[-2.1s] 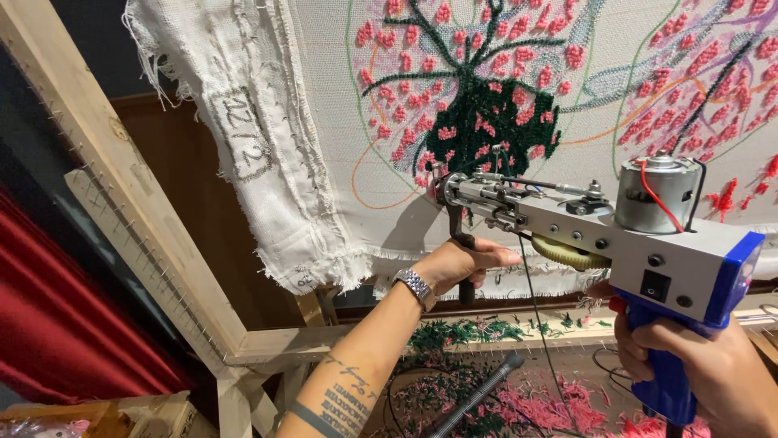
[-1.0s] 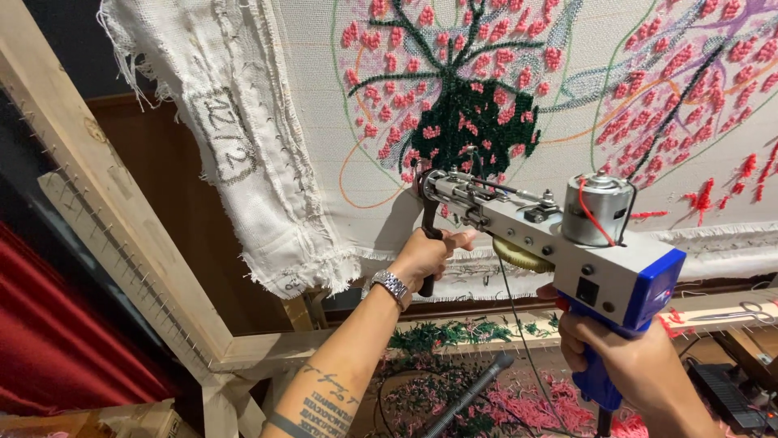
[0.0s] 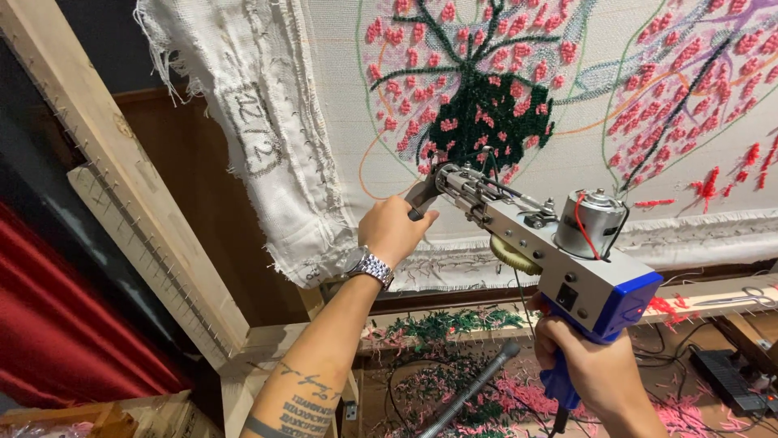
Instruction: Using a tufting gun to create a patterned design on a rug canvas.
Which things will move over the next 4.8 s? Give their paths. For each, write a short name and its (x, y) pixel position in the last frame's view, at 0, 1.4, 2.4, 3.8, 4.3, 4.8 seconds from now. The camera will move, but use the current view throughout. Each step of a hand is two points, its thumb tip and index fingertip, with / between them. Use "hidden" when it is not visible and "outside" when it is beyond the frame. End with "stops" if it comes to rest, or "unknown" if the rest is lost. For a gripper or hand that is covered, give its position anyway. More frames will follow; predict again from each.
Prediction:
silver and blue tufting gun: (550, 255) (570, 251) (573, 243) (645, 236) (675, 235) (653, 231)
dark green yarn strand: (524, 302) (524, 302) hidden (545, 287) (547, 289) (535, 290)
left hand: (437, 217)/(411, 230) (439, 219)/(416, 232) (439, 216)/(416, 225) (504, 244)/(532, 220) (544, 244)/(546, 245) (529, 253)/(533, 252)
right hand: (548, 322)/(541, 315) (570, 319)/(556, 305) (577, 313)/(564, 302) (673, 326)/(645, 292) (703, 344)/(669, 295) (679, 330)/(651, 293)

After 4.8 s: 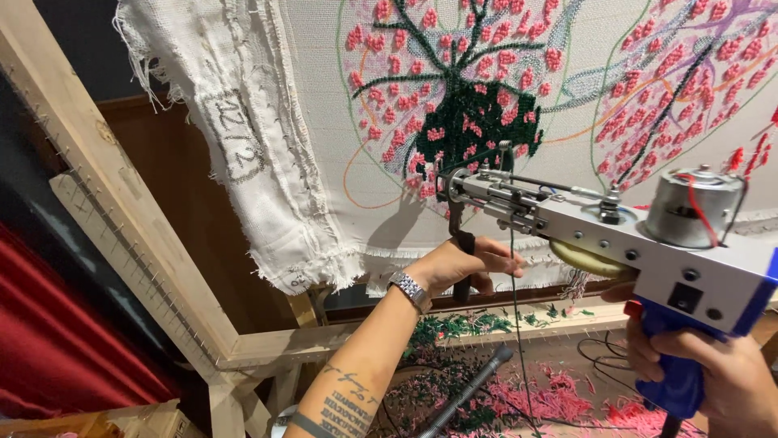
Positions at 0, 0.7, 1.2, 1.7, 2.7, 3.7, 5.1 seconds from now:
silver and blue tufting gun: (632, 243) (595, 246) (552, 268) (566, 291) (543, 273) (593, 267) (629, 296)
dark green yarn strand: (515, 302) (494, 302) (483, 302) (478, 311) (479, 301) (505, 288) (502, 357)
left hand: (512, 265)/(517, 264) (491, 266)/(495, 271) (472, 245)/(476, 248) (468, 257)/(467, 268) (456, 242)/(457, 248) (482, 240)/(486, 245) (507, 312)/(495, 336)
right hand: (659, 343)/(634, 305) (619, 336)/(597, 303) (541, 337)/(539, 326) (553, 376)/(544, 348) (529, 346)/(521, 330) (593, 371)/(578, 328) outside/(741, 372)

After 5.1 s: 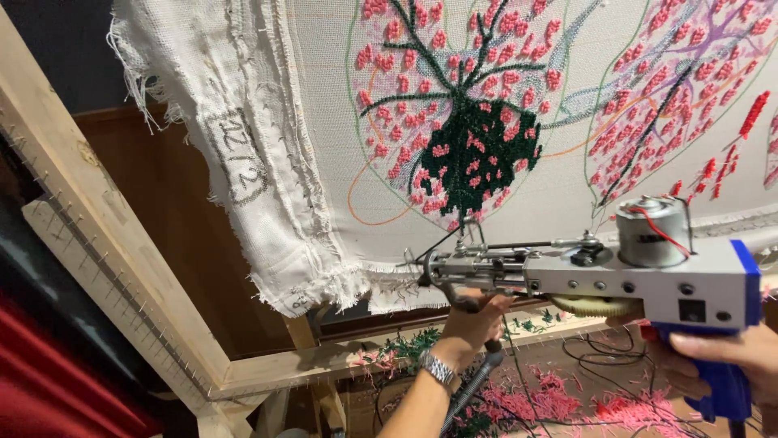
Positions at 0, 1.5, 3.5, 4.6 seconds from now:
silver and blue tufting gun: (614, 277) (521, 179) (507, 215) (576, 263)
dark green yarn strand: (511, 341) (431, 284) (412, 304) (450, 320)
left hand: (510, 300)/(501, 322) (413, 250)/(436, 244) (394, 265)/(415, 264) (456, 286)/(463, 293)
right hand: (735, 334)/(702, 335) (614, 351)/(616, 325) unknown

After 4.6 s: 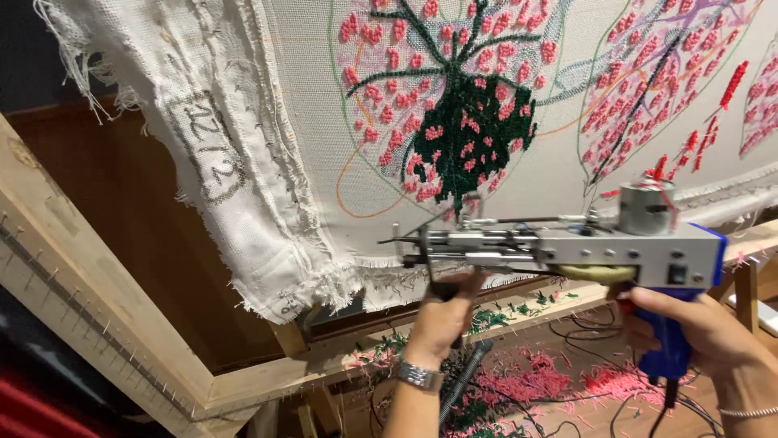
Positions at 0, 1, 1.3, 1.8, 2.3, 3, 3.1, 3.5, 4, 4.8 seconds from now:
silver and blue tufting gun: (602, 249) (666, 273) (667, 274) (659, 277) (656, 273) (654, 276) (654, 276) (655, 276) (660, 282) (674, 304)
dark green yarn strand: (472, 319) (533, 337) (537, 339) (528, 342) (532, 343) (528, 339) (527, 339) (529, 338) (532, 343) (546, 357)
left hand: (476, 282)/(483, 288) (547, 288)/(553, 291) (548, 290)/(553, 294) (550, 287)/(547, 297) (547, 280)/(544, 286) (532, 279)/(539, 284) (533, 280)/(539, 284) (538, 284)/(542, 287) (544, 285)/(547, 288) (561, 296)/(564, 306)
right hand: (637, 297)/(622, 306) (700, 322)/(684, 320) (699, 323)/(682, 321) (687, 322)/(674, 323) (675, 319)/(672, 325) (672, 321)/(667, 326) (674, 320)/(668, 327) (674, 320)/(668, 326) (678, 329)/(675, 330) (698, 350)/(699, 335)

